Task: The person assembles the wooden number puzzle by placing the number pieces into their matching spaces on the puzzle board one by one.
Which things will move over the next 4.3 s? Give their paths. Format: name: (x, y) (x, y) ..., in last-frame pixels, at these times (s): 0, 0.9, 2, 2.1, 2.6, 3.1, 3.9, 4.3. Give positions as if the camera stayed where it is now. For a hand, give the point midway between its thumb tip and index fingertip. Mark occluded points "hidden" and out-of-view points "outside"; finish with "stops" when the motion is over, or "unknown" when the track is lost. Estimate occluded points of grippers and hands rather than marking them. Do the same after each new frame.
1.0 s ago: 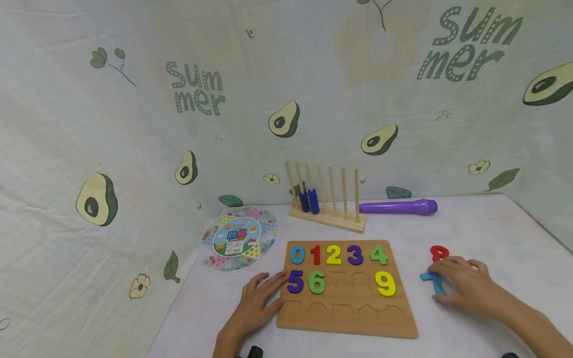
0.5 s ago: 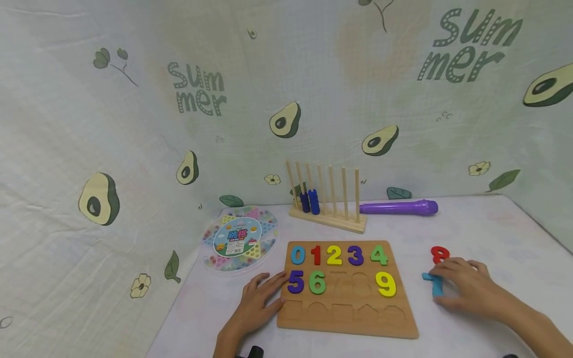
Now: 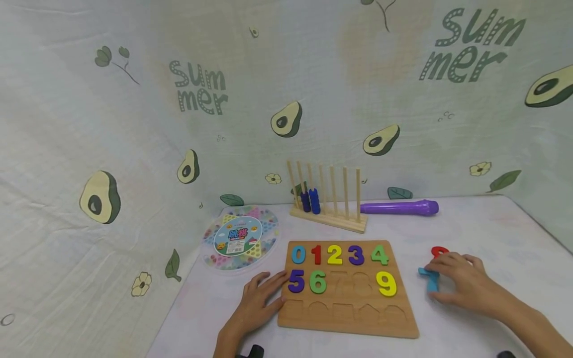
blue wooden number 7: (431, 278) (415, 278) (388, 277) (386, 277) (376, 278) (367, 279) (355, 280) (348, 281)
right hand: (433, 290) (415, 289) (389, 287) (386, 287) (373, 287) (365, 287) (354, 287) (348, 289)

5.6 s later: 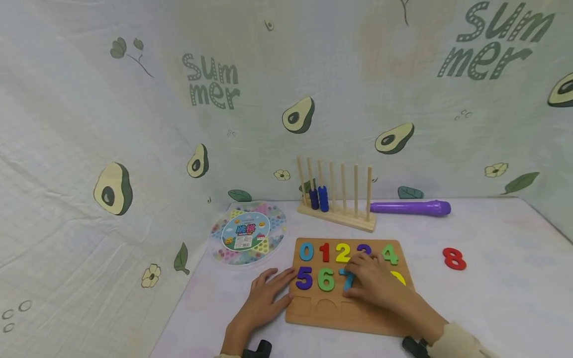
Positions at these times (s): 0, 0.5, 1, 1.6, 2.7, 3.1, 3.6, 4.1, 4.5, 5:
red wooden number 8: (454, 259) (454, 259) (454, 259) (454, 259) (454, 261) (456, 259) (455, 258) (451, 262) (445, 264) (436, 267)
right hand: (347, 288) (363, 279) (386, 278) (410, 272) (450, 265) (461, 266) (461, 265) (455, 270) (449, 273) (438, 276)

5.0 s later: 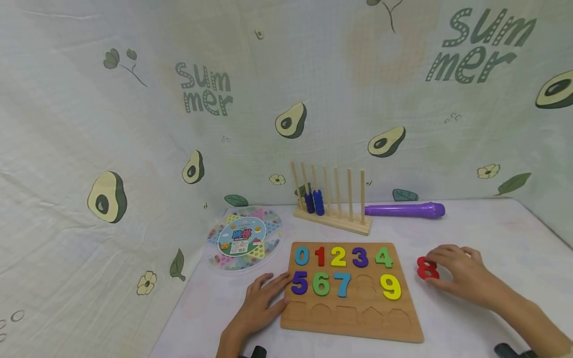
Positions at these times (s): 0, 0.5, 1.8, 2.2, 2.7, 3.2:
red wooden number 8: (428, 268) (418, 270) (394, 280) (382, 282) (374, 284) (368, 286)
right hand: (431, 278) (421, 279) (396, 286) (384, 288) (376, 290) (370, 293)

